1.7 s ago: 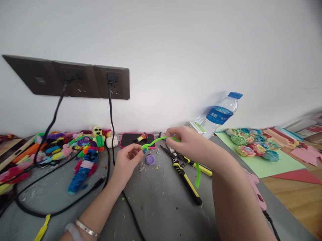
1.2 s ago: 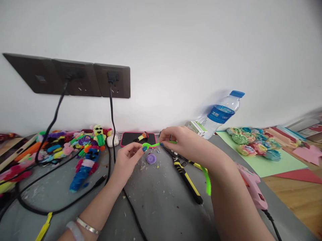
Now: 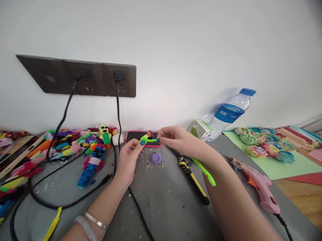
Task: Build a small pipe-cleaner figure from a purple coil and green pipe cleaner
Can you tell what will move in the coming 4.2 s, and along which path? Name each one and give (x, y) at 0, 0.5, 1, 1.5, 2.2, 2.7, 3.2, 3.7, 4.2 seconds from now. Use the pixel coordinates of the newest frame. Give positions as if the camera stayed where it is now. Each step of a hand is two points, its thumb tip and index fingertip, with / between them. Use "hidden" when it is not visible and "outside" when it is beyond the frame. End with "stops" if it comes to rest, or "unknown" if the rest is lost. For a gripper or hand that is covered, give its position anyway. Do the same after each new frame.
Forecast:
green pipe cleaner: (144, 139) (143, 139) (143, 139) (144, 139) (145, 140) (145, 140) (148, 139) (152, 143) (151, 143)
left hand: (144, 141)/(142, 149) (144, 141)/(140, 149) (143, 141)/(140, 149) (144, 141)/(141, 149) (145, 141)/(141, 150) (146, 142)/(141, 150) (148, 143)/(145, 149) (149, 145)/(148, 146) (151, 147)/(150, 148)
right hand: (158, 140)/(162, 144) (159, 144)/(160, 148) (156, 146)/(156, 150) (156, 146)/(156, 150) (157, 147)/(156, 150) (156, 147)/(157, 151) (162, 144)/(164, 148) (165, 145)/(170, 150) (165, 148)/(168, 151)

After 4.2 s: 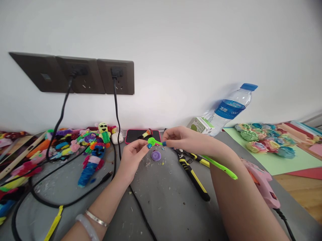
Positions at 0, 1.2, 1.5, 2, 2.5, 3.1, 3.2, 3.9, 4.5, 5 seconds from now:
left hand: (151, 145)/(150, 146) (150, 142)/(149, 144) (151, 142)/(149, 144) (151, 143)/(149, 144) (149, 142)/(148, 145) (148, 142)/(145, 145) stops
right hand: (165, 145)/(168, 148) (160, 147)/(160, 151) (159, 147)/(159, 151) (158, 147)/(159, 151) (157, 148)/(158, 150) (156, 147)/(157, 148) (155, 147)/(156, 147) stops

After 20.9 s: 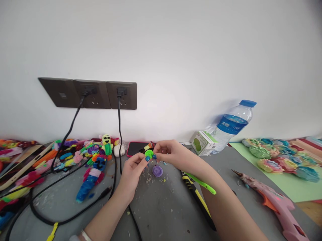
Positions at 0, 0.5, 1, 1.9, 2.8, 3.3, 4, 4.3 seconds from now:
green pipe cleaner: (149, 154) (149, 153) (158, 155) (156, 156) (150, 153) (150, 153) (148, 151) (145, 149)
left hand: (149, 156)/(148, 164) (149, 156)/(148, 162) (152, 160)/(152, 159) (152, 159)/(151, 159) (150, 156)/(150, 156) (150, 155)/(150, 158) (148, 155)/(147, 157) (144, 152)/(144, 156)
right hand: (155, 157)/(154, 159) (163, 156)/(161, 157) (168, 152)/(173, 158) (167, 152)/(172, 158) (159, 155)/(161, 160) (151, 158)/(153, 163) (157, 153)/(157, 154) (155, 148)/(156, 157)

